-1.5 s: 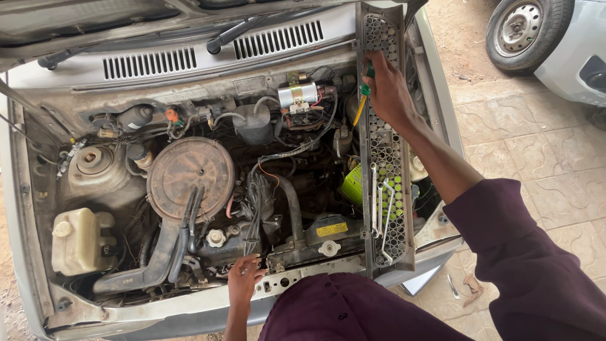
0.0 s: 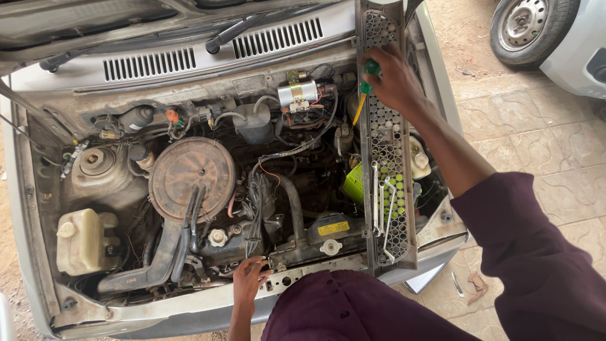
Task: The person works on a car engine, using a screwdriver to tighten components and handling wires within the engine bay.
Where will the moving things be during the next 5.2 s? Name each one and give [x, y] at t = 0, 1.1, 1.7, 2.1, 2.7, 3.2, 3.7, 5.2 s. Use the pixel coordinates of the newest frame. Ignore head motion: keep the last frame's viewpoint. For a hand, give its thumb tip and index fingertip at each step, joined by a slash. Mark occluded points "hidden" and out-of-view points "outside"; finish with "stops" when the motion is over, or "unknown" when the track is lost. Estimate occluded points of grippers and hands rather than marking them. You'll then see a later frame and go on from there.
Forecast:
left hand: [257, 263]/[261, 258] [254, 277]/[257, 274] stops
right hand: [364, 76]/[366, 64] [365, 75]/[374, 64] [359, 70]/[377, 46] [368, 60]/[362, 54] [355, 75]/[372, 59] [359, 76]/[364, 53] [358, 76]/[362, 57] [366, 79]/[366, 55]

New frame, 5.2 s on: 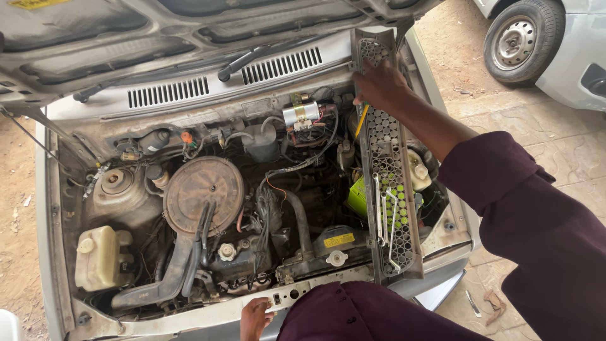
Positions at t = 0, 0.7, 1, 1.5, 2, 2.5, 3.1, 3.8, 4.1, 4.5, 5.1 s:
right hand: [361, 102]/[359, 80] [367, 92]/[361, 83] [366, 94]/[349, 83] [376, 94]/[373, 91] [363, 98]/[355, 95] [367, 99]/[366, 98] [368, 100]/[370, 101] [364, 103]/[358, 100] [376, 100]/[381, 99] [365, 100]/[362, 83] [361, 104]/[371, 94]

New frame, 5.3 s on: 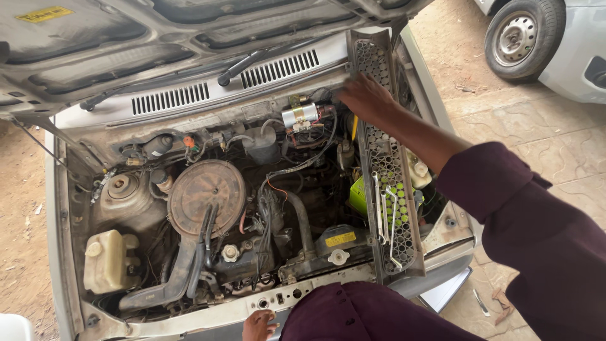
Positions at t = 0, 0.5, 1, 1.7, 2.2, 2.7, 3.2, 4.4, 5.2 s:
left hand: [267, 307]/[272, 306] [268, 307]/[273, 306] [270, 308]/[274, 307] [269, 308]/[274, 307] [268, 307]/[272, 306] [268, 306]/[273, 305] [269, 308]/[274, 307] [265, 311]/[270, 309] [268, 284]/[275, 281]
right hand: [350, 101]/[344, 97] [362, 102]/[365, 105] [364, 104]/[367, 106] [355, 109]/[344, 100] [358, 102]/[352, 96] [359, 99]/[355, 90] [365, 99]/[361, 92] [353, 114]/[358, 92] [350, 97]/[363, 81]

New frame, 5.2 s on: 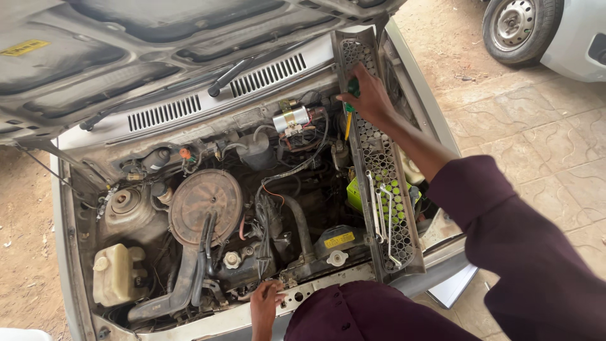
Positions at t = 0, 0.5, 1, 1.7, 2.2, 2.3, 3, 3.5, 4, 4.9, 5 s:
screwdriver with green handle and yellow shaft: [349, 114] [348, 113] [346, 113] [346, 121] [342, 120] [343, 125] [342, 114] [344, 116] [344, 118] [341, 115] [340, 114]
left hand: [272, 286]/[279, 283] [296, 176]/[289, 163] [351, 93]/[351, 78] [346, 96]/[339, 87] [346, 85]/[323, 98] [353, 91]/[328, 94] [348, 94]/[335, 84] [350, 95]/[346, 75] [354, 98]/[343, 84] [348, 99]/[331, 95] [345, 98]/[331, 88]
right hand: [339, 97]/[351, 80] [338, 97]/[343, 85] [345, 91]/[351, 82] [337, 108]/[341, 99] [331, 110]/[337, 89] [332, 108]/[338, 100] [337, 102]/[333, 92] [338, 104]/[337, 88] [339, 103]/[339, 95] [329, 112]/[335, 99] [331, 109]/[333, 95]

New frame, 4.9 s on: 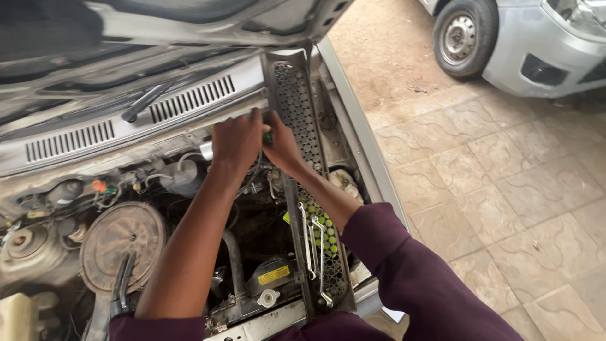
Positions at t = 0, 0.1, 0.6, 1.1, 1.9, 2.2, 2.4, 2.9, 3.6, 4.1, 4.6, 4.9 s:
screwdriver with green handle and yellow shaft: [268, 142] [266, 141] [269, 138] [270, 139] [271, 146] [273, 145] [274, 144] [275, 141] [270, 141] [267, 149] [263, 152] [236, 186]
left hand: [270, 127]/[252, 122] [267, 127]/[252, 115] [262, 127]/[244, 130] [273, 124]/[250, 121] [271, 121]/[260, 110] [281, 121]/[263, 109] [282, 120]/[263, 114] [277, 121]/[258, 118] [275, 127]/[249, 129] [273, 126]/[244, 138] [254, 121]/[244, 139] [203, 196]/[207, 204]
right hand: [257, 137]/[264, 123] [259, 134]/[259, 120] [258, 135]/[265, 112] [266, 134]/[267, 125] [272, 135]/[270, 124] [272, 136]/[274, 127] [276, 133]/[274, 131] [271, 135]/[269, 128] [263, 142]/[271, 125] [262, 142]/[267, 125] [257, 147]/[258, 123] [279, 183]/[280, 175]

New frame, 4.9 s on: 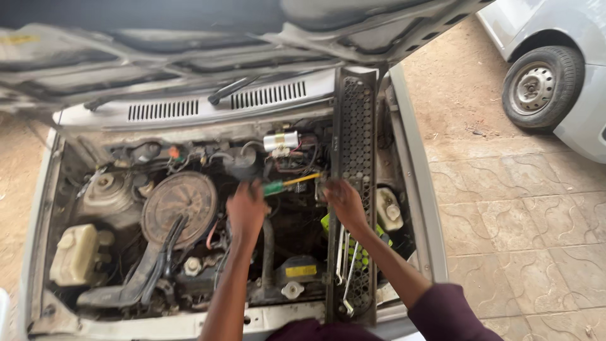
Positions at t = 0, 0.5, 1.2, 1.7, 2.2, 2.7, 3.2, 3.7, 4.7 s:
screwdriver with green handle and yellow shaft: [287, 183] [289, 241] [280, 237] [289, 219] [291, 213] [289, 213] [289, 212] [291, 212] [294, 207]
left hand: [258, 184]/[258, 192] [269, 288]/[281, 291] [273, 282]/[288, 296] [285, 258]/[297, 268] [291, 249]/[296, 256] [293, 246]/[293, 251] [295, 248]/[294, 252] [288, 249]/[298, 253] [294, 243]/[298, 249]
right hand: [324, 190]/[326, 184] [289, 238]/[292, 233] [272, 239]/[270, 232] [287, 224]/[287, 216] [289, 216]/[289, 209] [290, 214]/[287, 209] [290, 215]/[288, 209] [289, 215]/[286, 210] [292, 212]/[297, 201]

